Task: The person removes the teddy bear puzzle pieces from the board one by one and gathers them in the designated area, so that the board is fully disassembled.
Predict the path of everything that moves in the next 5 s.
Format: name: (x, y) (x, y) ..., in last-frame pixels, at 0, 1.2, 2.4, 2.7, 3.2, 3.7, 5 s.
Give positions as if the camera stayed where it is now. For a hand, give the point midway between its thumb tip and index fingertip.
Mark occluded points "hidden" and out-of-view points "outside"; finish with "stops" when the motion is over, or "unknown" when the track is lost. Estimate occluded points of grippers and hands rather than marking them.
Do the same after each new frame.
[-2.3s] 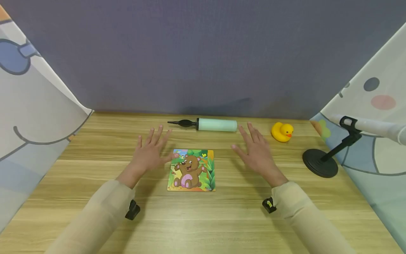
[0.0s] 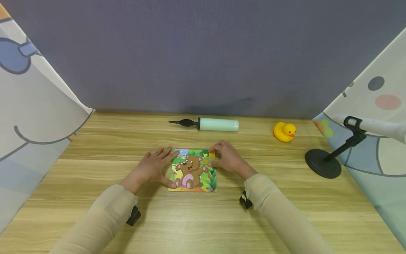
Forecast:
green corner puzzle piece with yellow flower: (207, 156) (206, 156) (234, 157) stops
right hand: (207, 161) (208, 159) (238, 158) (238, 158) (226, 159) (211, 168) (208, 173)

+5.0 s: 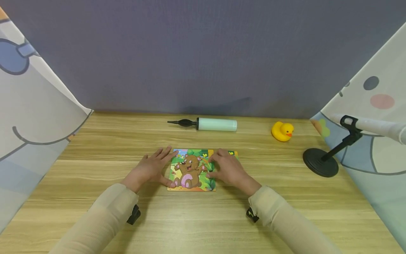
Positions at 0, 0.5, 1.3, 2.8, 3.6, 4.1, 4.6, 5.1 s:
puzzle piece with bear paw and leaves: (205, 167) (206, 167) (231, 156) (255, 157) stops
right hand: (207, 172) (207, 172) (235, 160) (258, 161) (246, 157) (220, 165) (205, 176) (203, 181)

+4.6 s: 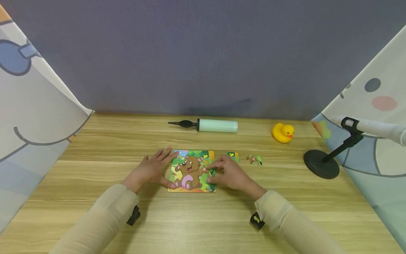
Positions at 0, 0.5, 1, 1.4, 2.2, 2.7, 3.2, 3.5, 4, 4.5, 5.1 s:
light green leafy corner puzzle piece: (206, 183) (206, 182) (206, 181) (206, 181) (229, 167) (258, 160) (272, 161) stops
right hand: (206, 178) (203, 182) (208, 188) (208, 188) (232, 171) (264, 163) (278, 163) (280, 164) (276, 162) (251, 156) (220, 157)

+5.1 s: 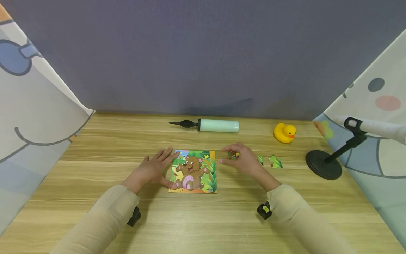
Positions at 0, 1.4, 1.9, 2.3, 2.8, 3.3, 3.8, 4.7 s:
puzzle piece with bear forehead and ears: (194, 158) (194, 158) (194, 158) (195, 158) (197, 159) (209, 159) (229, 165) (236, 174)
right hand: (221, 158) (196, 162) (197, 161) (199, 163) (202, 163) (214, 162) (234, 169) (241, 178)

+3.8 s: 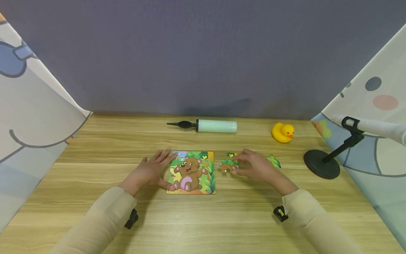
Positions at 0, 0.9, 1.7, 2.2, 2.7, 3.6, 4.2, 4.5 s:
puzzle piece with bear forehead and ears: (227, 166) (234, 175) (235, 174) stops
right hand: (233, 169) (239, 178) (216, 171) (197, 172) (194, 175) (194, 174) (194, 174) (195, 171)

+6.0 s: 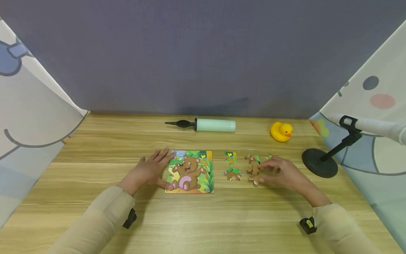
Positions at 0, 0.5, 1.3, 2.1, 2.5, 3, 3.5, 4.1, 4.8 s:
puzzle piece with pink belly and foot: (190, 184) (190, 184) (190, 184) (190, 184) (190, 184) (189, 184) (192, 178) (195, 178) (222, 175)
right hand: (261, 177) (265, 181) (252, 176) (210, 177) (194, 186) (192, 188) (195, 183) (198, 181) (226, 178)

